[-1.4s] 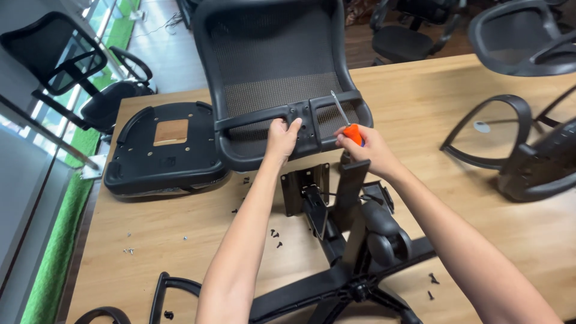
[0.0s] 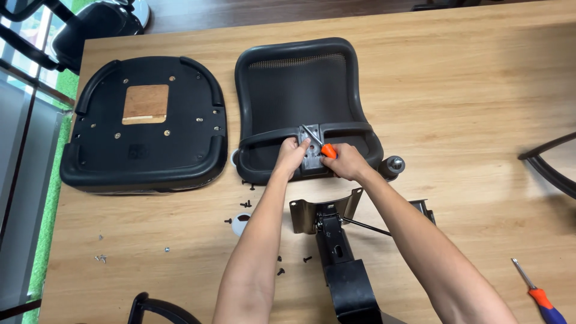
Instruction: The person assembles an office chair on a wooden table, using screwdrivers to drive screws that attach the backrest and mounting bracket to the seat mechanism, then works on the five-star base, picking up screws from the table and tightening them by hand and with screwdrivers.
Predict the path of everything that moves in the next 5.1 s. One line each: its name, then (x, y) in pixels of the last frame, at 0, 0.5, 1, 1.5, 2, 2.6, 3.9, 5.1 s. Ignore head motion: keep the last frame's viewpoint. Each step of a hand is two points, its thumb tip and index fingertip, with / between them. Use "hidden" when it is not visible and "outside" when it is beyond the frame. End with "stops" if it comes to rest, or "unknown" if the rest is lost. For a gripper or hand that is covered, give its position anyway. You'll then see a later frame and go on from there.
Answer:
black mesh chair backrest: (304, 108) (301, 125) (297, 133) stops
orange and blue screwdriver: (328, 149) (334, 152) (374, 184) (403, 228) (391, 228) (377, 227) outside outside
small black screw: (307, 259) (307, 259) (307, 259) (307, 259) hidden hidden hidden outside
left hand: (309, 138)/(312, 145) (302, 145)/(300, 144) (334, 197)/(337, 192) (312, 230)/(309, 229) (310, 238)/(311, 235) (310, 247)/(294, 250) outside outside
right hand: (320, 159)/(324, 154) (325, 160)/(330, 156) (363, 194)/(361, 189) (395, 235)/(388, 230) (364, 233)/(366, 227) (367, 241)/(368, 237) outside outside

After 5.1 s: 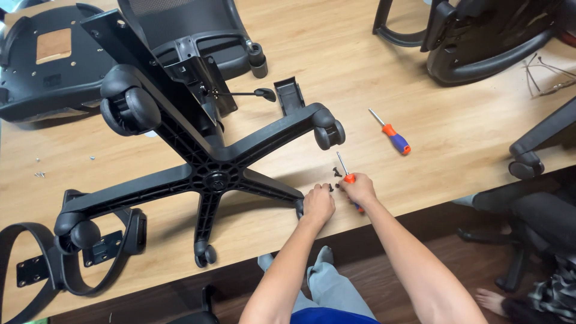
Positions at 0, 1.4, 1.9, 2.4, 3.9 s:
orange and blue screwdriver: (349, 178) (291, 167) (282, 167) (285, 166) (280, 164)
small black screw: (330, 188) (340, 182) stops
left hand: (329, 196)/(327, 188) (262, 177)/(263, 161) (244, 193)/(249, 176) (245, 188)/(251, 177) (225, 202)/(217, 190)
right hand: (340, 181)/(343, 183) (277, 165)/(280, 176) (268, 163)/(271, 175) (270, 161)/(275, 172) (264, 159)/(273, 173)

